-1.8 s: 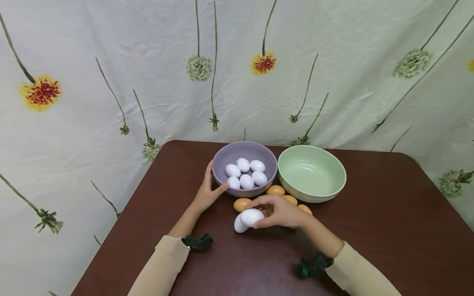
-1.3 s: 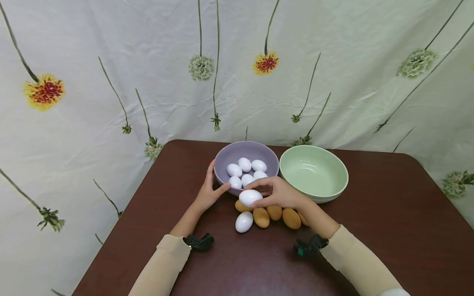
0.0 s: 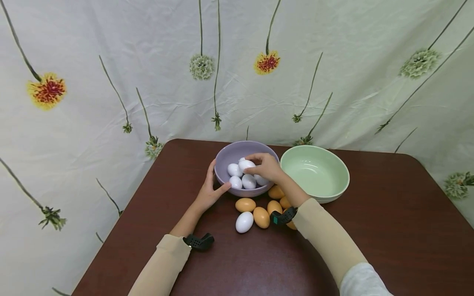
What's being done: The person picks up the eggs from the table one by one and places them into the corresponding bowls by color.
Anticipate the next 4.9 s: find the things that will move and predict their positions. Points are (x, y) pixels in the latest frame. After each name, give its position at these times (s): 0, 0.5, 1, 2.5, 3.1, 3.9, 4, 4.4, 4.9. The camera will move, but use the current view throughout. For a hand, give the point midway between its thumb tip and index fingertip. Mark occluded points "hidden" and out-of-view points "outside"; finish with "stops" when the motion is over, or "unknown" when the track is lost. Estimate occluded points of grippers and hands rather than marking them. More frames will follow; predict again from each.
right hand: (235, 165) (236, 167) (236, 171) (236, 167) (235, 179) (231, 205) (231, 208) (230, 217) (228, 226)

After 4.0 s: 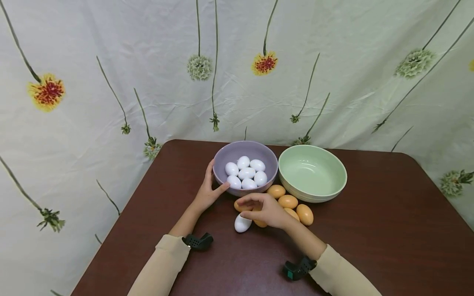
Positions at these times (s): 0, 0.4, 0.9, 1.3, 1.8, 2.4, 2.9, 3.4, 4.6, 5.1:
white egg: (243, 222) (242, 222) (240, 230) (239, 236) (239, 237) (240, 223) (241, 205) (240, 188) (246, 172) (246, 173)
right hand: (230, 208) (229, 217) (227, 226) (225, 237) (225, 238) (225, 224) (227, 206) (227, 187) (232, 171) (234, 172)

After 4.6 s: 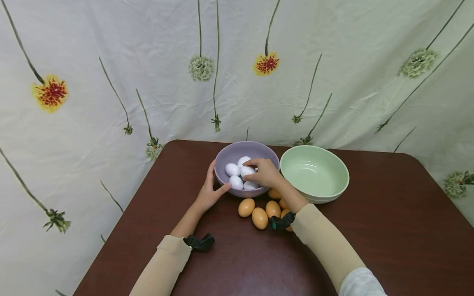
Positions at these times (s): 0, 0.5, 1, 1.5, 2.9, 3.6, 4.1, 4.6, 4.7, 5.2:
right hand: (234, 171) (235, 172) (235, 173) (235, 173) (278, 160) (323, 164) (331, 173) stops

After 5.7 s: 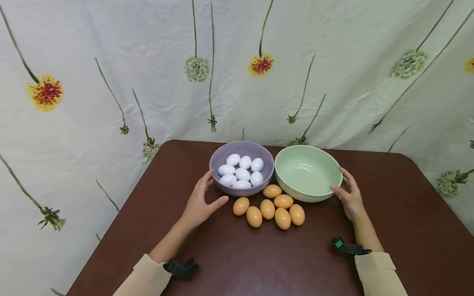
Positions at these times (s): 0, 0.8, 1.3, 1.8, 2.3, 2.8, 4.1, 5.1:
brown egg: (241, 206) (241, 206) (241, 206) (241, 205) (242, 202) (254, 193) (288, 169) (309, 167)
left hand: (211, 183) (232, 204) (236, 206) (236, 206) (237, 203) (248, 192) (280, 169) (302, 167)

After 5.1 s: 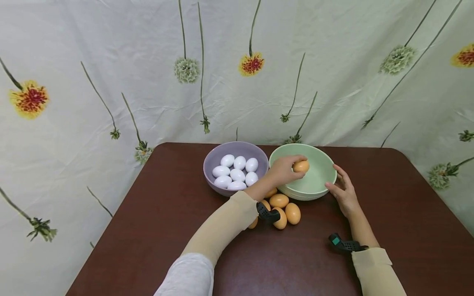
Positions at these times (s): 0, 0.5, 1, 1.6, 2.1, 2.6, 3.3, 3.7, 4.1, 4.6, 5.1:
brown egg: (301, 167) (301, 169) (298, 175) (290, 175) stops
left hand: (296, 166) (296, 171) (294, 176) (296, 167) (290, 167) (277, 178) (261, 197) (250, 205) (247, 212) (247, 215) (247, 216)

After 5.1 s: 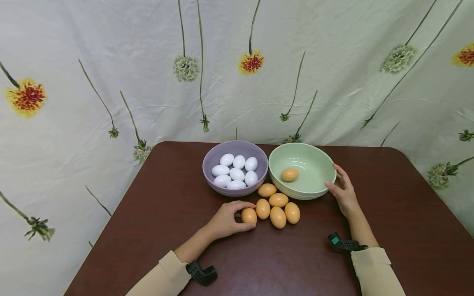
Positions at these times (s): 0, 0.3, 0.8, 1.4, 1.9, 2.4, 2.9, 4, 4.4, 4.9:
brown egg: (249, 216) (248, 214) (255, 204) (269, 192) (283, 180) (298, 174) (301, 175) (299, 181) (304, 183) (304, 183)
left hand: (246, 216) (245, 213) (251, 203) (265, 192) (280, 180) (295, 174) (298, 175) (294, 183) (296, 176) (288, 176)

